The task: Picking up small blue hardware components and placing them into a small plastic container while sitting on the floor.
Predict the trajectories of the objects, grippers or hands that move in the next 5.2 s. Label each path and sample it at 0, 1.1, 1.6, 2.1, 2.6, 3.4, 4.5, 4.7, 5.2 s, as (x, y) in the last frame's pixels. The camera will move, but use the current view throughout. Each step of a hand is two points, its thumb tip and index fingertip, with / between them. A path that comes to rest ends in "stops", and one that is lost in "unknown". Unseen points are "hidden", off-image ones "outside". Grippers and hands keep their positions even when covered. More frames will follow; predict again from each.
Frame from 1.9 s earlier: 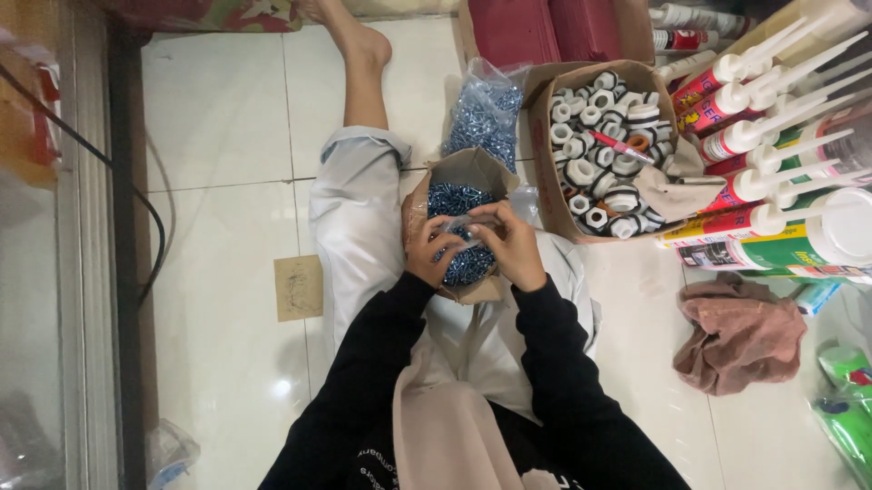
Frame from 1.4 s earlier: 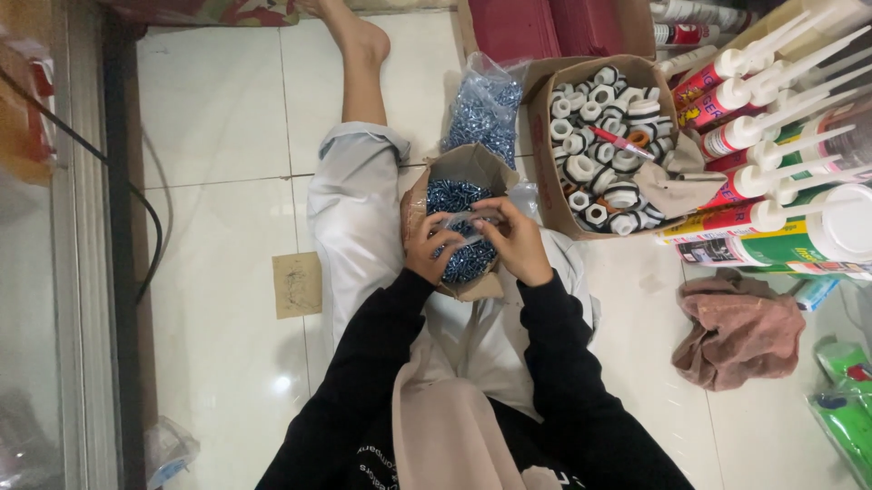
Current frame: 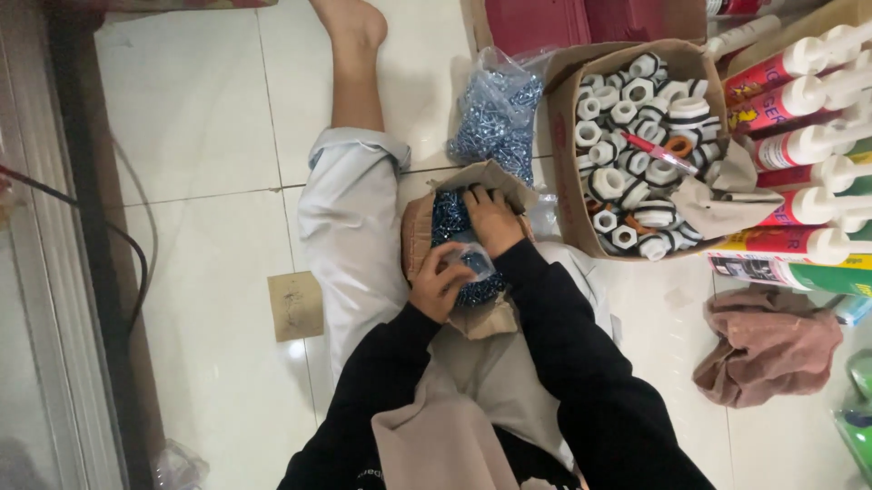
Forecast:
handful of blue screws: hidden (471, 215) (490, 226) (518, 250) (513, 259) (509, 278) (505, 270) (507, 271) (499, 285)
right hand: (481, 215)/(467, 195) (470, 229)/(465, 215) (490, 222)/(486, 212) (520, 233)/(511, 227) (513, 245)/(503, 243) (510, 270)/(496, 244) (512, 255)/(491, 246) (514, 261)/(494, 252) (496, 267)/(473, 256)

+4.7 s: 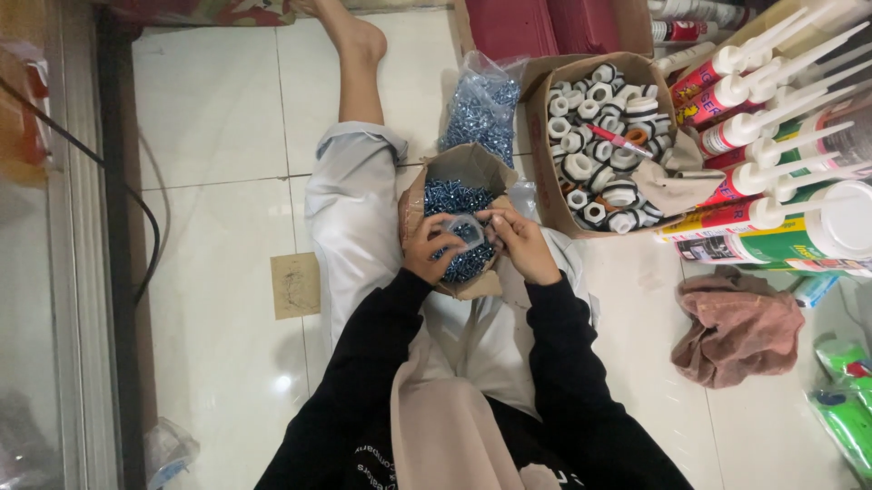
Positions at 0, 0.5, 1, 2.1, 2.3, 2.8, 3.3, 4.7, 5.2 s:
right hand: (496, 218)/(479, 213) (479, 209)/(459, 202) (475, 226)/(466, 204) (496, 222)/(485, 203) (495, 211)/(484, 219) (499, 214)/(488, 202) (469, 222)/(472, 212) stops

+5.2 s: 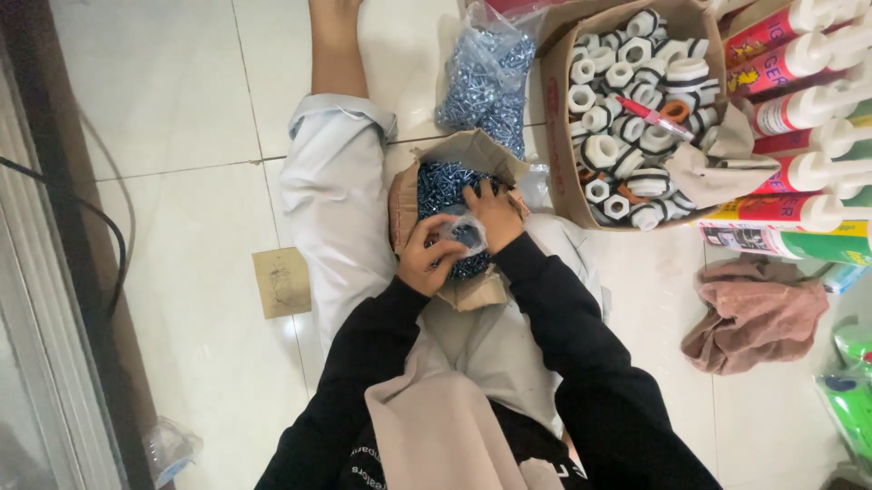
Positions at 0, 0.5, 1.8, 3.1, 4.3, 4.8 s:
handful of blue screws: hidden (477, 197) (508, 239) (497, 250) (508, 239) (510, 245)
right hand: (472, 210)/(471, 195) (478, 204)/(473, 195) (479, 238)/(486, 229) (494, 244)/(479, 228) (493, 237)/(485, 223) (490, 233)/(481, 226)

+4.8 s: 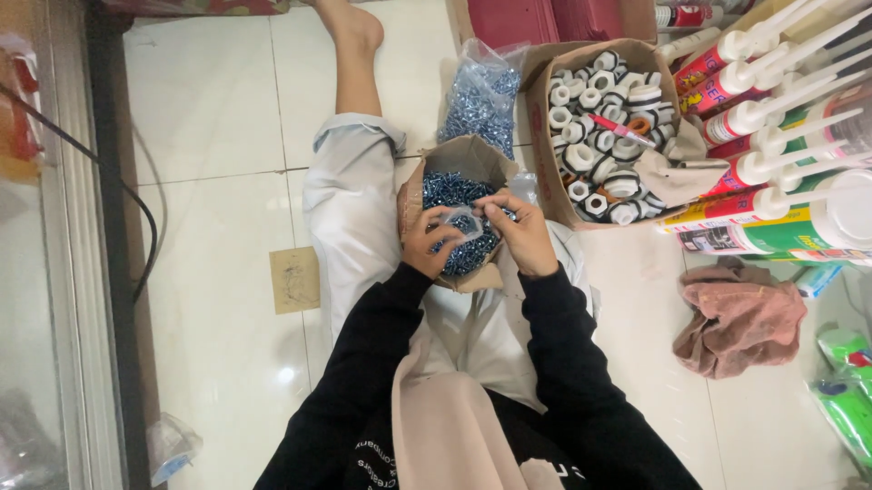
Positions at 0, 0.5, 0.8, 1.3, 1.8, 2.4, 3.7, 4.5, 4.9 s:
right hand: (486, 203)/(478, 199) (489, 199)/(485, 204) (473, 218)/(473, 213) (491, 211)/(489, 190) (483, 205)/(476, 194) (478, 206)/(481, 213) (504, 210)/(499, 184) (487, 208)/(478, 190) (473, 203)/(455, 185)

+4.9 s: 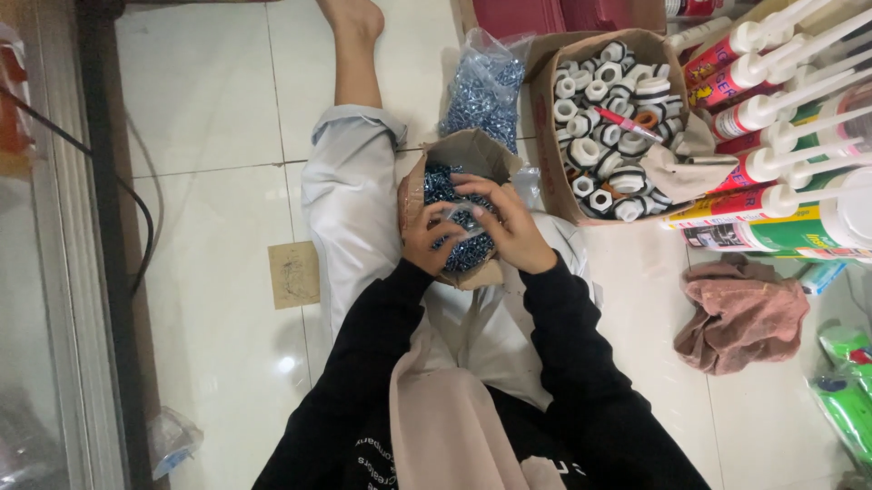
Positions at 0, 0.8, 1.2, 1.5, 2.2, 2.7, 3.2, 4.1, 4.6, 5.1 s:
right hand: (477, 202)/(458, 183) (478, 216)/(476, 206) (480, 218)/(476, 212) (482, 217)/(481, 209) (512, 194)/(500, 193) (484, 212)/(486, 201) (478, 218)/(481, 209) (498, 215)/(495, 187) (489, 210)/(492, 186) (484, 213)/(479, 194)

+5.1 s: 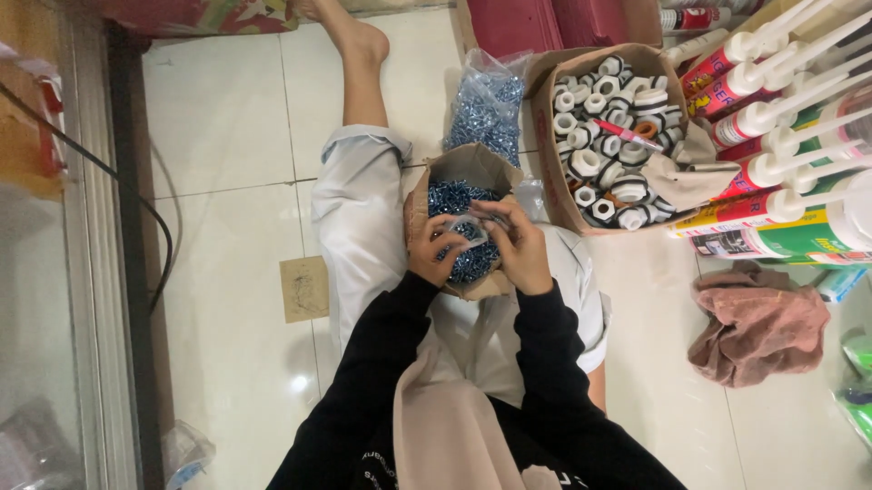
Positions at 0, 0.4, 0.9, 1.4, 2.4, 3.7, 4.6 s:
right hand: (486, 221)/(480, 203) (480, 224)/(473, 203) (479, 228)/(472, 197) (490, 231)/(482, 220) (486, 234)/(483, 227) (498, 221)/(488, 218) (472, 224)/(470, 204)

